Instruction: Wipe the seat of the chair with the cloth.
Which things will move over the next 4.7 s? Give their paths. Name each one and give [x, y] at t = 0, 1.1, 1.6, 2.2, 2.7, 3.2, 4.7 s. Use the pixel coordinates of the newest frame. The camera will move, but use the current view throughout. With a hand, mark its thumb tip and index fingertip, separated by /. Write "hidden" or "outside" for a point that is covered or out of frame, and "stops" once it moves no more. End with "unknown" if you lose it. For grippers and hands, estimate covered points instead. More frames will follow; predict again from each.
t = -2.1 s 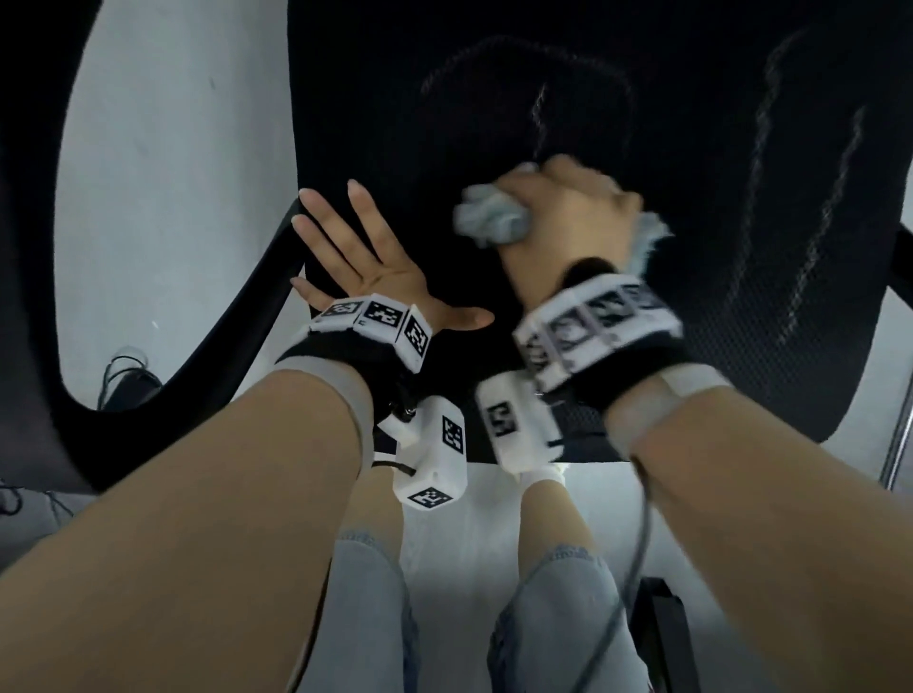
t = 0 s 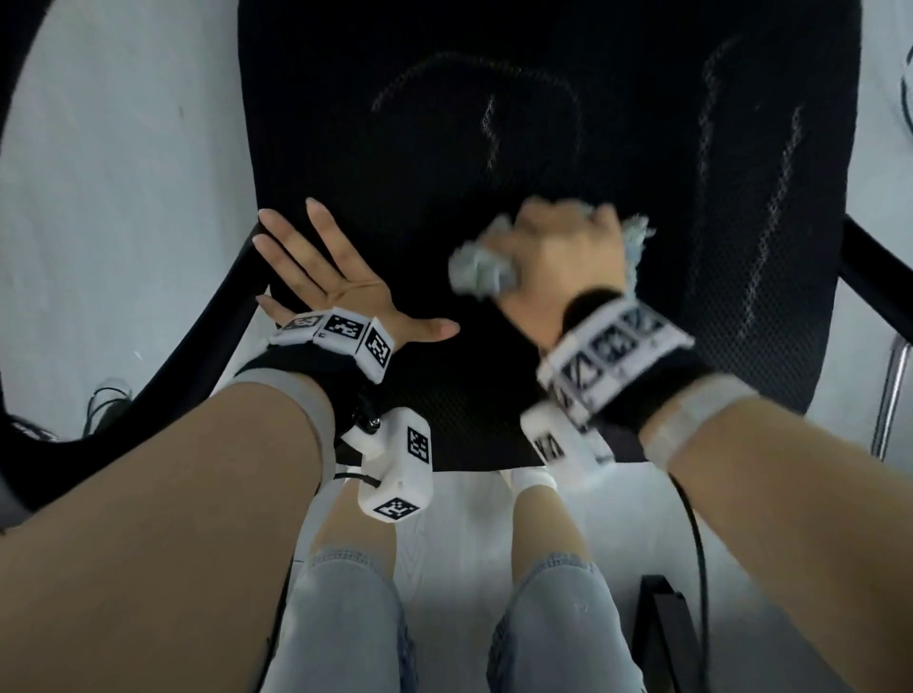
light blue-grey cloth: [485, 267] [488, 150] [484, 123] [493, 51] [433, 64] [400, 144] [450, 105]
right hand: [497, 270]/[490, 252] [498, 152]/[488, 108] [501, 118]/[483, 75] [501, 44]/[496, 4] [446, 69]/[441, 37] [408, 144]/[395, 122] [468, 100]/[443, 67]

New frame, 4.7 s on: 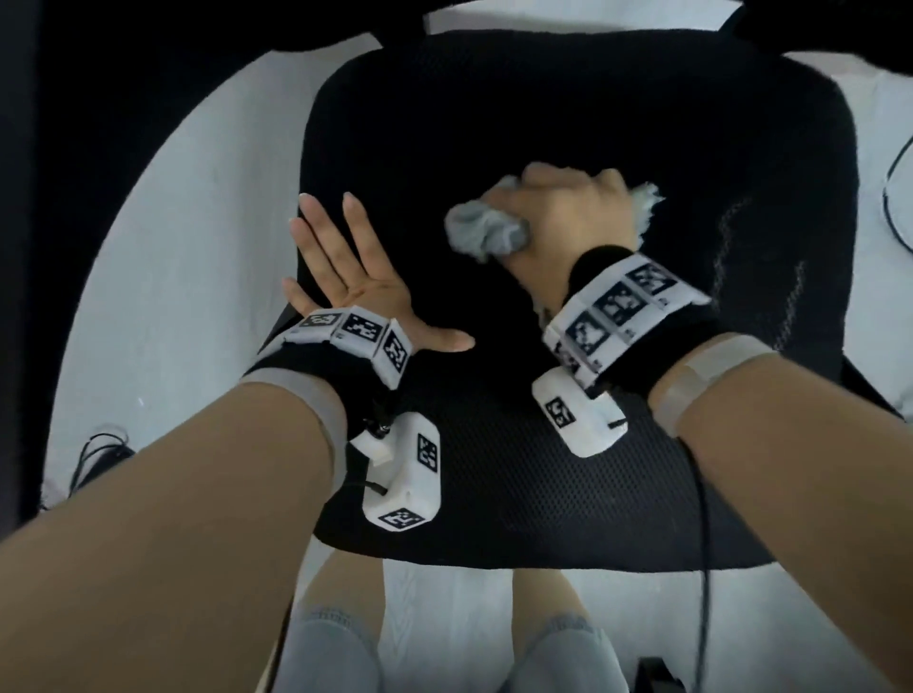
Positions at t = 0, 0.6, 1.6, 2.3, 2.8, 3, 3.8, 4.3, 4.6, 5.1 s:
light blue-grey cloth: [486, 230] [551, 249] [580, 205] [510, 356] [520, 256] [515, 330] [562, 439] [589, 422] [514, 488] [504, 503]
left hand: [487, 327]/[348, 199] [508, 319]/[347, 193] [514, 329]/[355, 197] [520, 322]/[351, 192] [488, 424]/[383, 293] [477, 536]/[397, 392] [509, 521]/[400, 382] [490, 524]/[396, 377] [464, 511]/[392, 402] [486, 462]/[437, 318]
right hand: [503, 230]/[482, 197] [560, 252]/[551, 226] [583, 215]/[572, 195] [528, 369]/[505, 341] [530, 257]/[513, 213] [521, 329]/[508, 303] [570, 441]/[559, 419] [590, 421]/[584, 393] [530, 491]/[514, 465] [517, 529]/[502, 489]

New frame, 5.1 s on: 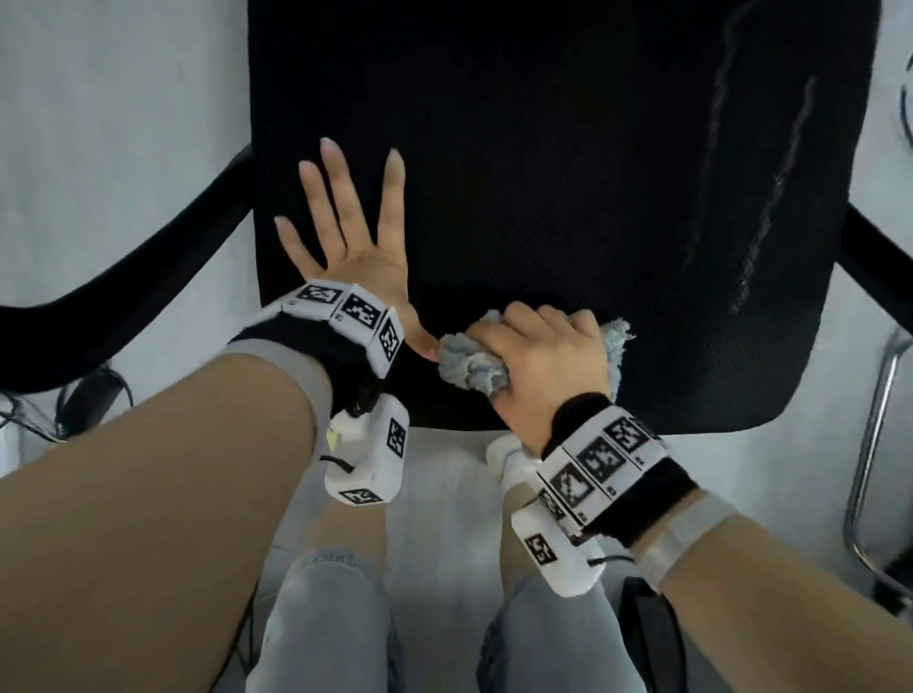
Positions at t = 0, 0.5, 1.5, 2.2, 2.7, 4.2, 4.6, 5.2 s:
light blue-grey cloth: [474, 363] [471, 285] [474, 357] [798, 228] [663, 332] [706, 151] [705, 156] [776, 4]
left hand: [457, 326]/[396, 145] [450, 298]/[383, 131] [449, 332]/[379, 150] [558, 346]/[495, 145] [678, 253]/[549, 130] [664, 275]/[544, 132] [676, 238]/[549, 108] [630, 329]/[536, 142]
right hand: [488, 390]/[472, 348] [493, 289]/[481, 266] [486, 348]/[474, 331] [763, 226]/[791, 168] [679, 349]/[659, 302] [722, 156]/[712, 120] [723, 160]/[711, 122] [790, 4]/outside

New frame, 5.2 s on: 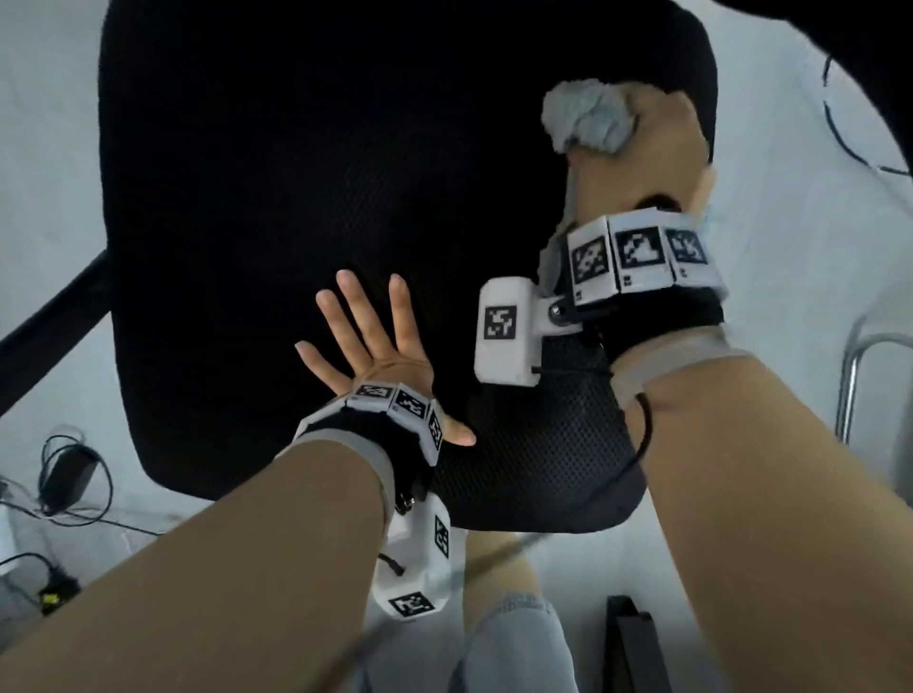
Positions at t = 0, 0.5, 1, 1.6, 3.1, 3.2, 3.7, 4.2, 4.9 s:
light blue-grey cloth: [586, 120] [564, 167] [581, 291] [614, 315] [664, 171] [601, 229] [579, 386] [584, 444] [599, 413]
left hand: [503, 426]/[377, 271] [500, 323]/[376, 256] [491, 365]/[387, 265] [509, 414]/[394, 263] [515, 336]/[405, 245] [502, 312]/[400, 245] [509, 407]/[411, 253] [546, 401]/[417, 255] [436, 454]/[359, 308]
right hand: [593, 125]/[586, 106] [571, 174]/[566, 142] [589, 294]/[585, 269] [610, 315]/[615, 288] [672, 179]/[669, 160] [616, 242]/[612, 210] [586, 400]/[581, 355] [585, 457]/[591, 413] [605, 426]/[608, 387]

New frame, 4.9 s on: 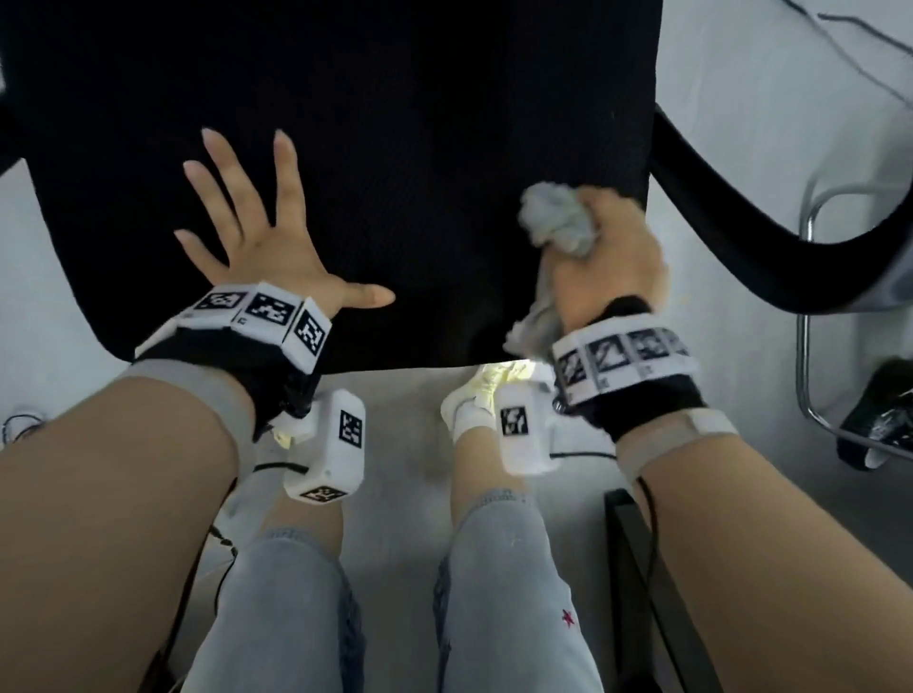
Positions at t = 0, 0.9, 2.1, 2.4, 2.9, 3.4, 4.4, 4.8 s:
light blue-grey cloth: [556, 224] [474, 257] [556, 83] [546, 112] [557, 80] [547, 185] [564, 198] [520, 274]
left hand: [397, 298]/[284, 135] [338, 312]/[281, 153] [418, 287]/[294, 121] [410, 290]/[281, 116] [464, 286]/[440, 93] [463, 286]/[434, 92] [451, 298]/[435, 101] [364, 288]/[279, 80]
right hand: [563, 234]/[562, 197] [481, 273]/[486, 235] [579, 82]/[586, 51] [566, 110]/[562, 83] [580, 79]/[566, 59] [560, 182]/[560, 150] [572, 202]/[571, 173] [514, 282]/[526, 242]

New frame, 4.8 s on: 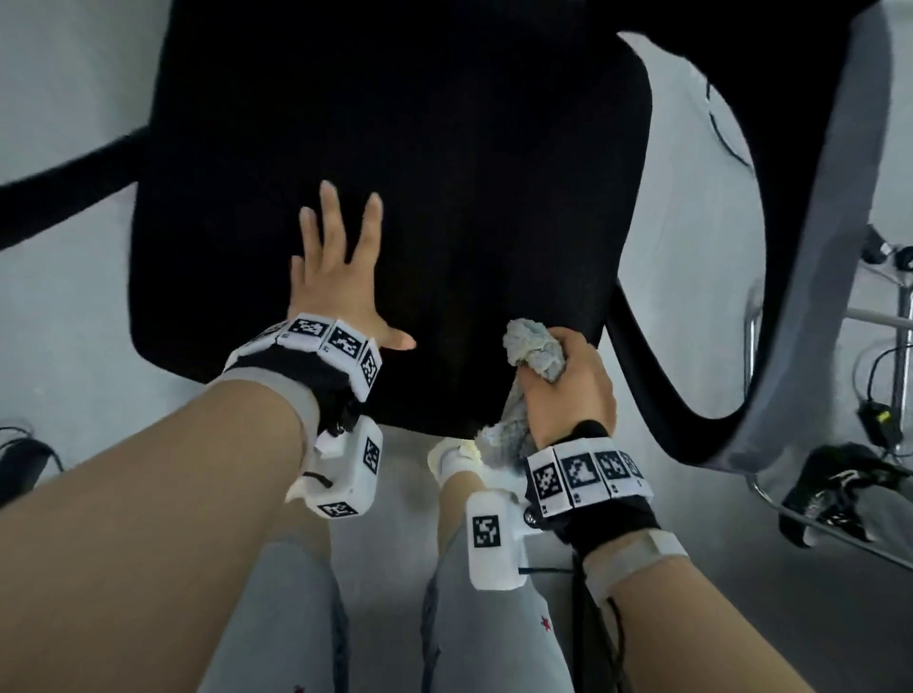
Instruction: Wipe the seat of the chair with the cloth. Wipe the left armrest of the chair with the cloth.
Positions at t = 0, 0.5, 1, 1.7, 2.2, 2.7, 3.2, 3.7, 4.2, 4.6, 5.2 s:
light blue-grey cloth: [532, 353] [483, 345] [375, 294] [368, 162] [370, 127] [361, 162] [362, 237] [267, 187] outside outside outside
left hand: [409, 350]/[373, 198] [296, 393]/[263, 267] [349, 341]/[260, 199] [370, 315]/[280, 171] [368, 316]/[286, 171] [353, 331]/[274, 188] [345, 337]/[279, 191] [171, 204]/[164, 132] outside [1, 492]/[8, 376] outside
right hand: [527, 359]/[538, 329] [483, 352]/[490, 321] [376, 301]/[384, 263] [367, 160]/[368, 154] [377, 115]/[372, 101] [368, 158]/[369, 151] [369, 226]/[370, 221] [250, 203]/[252, 145] outside outside outside

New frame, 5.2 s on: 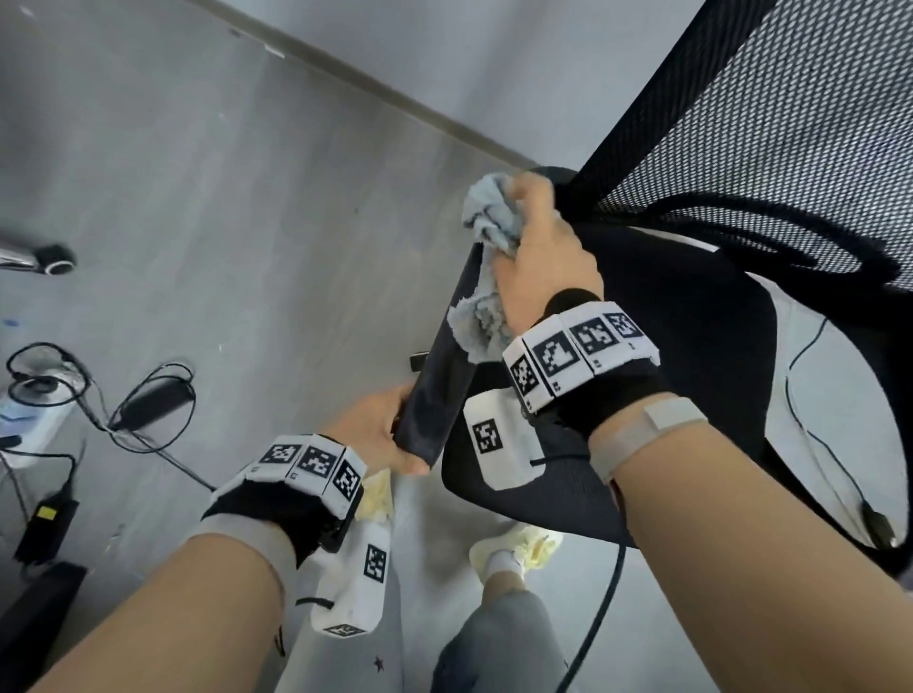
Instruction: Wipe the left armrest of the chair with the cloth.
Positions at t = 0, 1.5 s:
light blue-grey cloth: [489, 243] [457, 356]
left hand: [435, 478]/[444, 404] [418, 456]/[428, 395]
right hand: [499, 242]/[512, 190] [455, 392]/[428, 343]

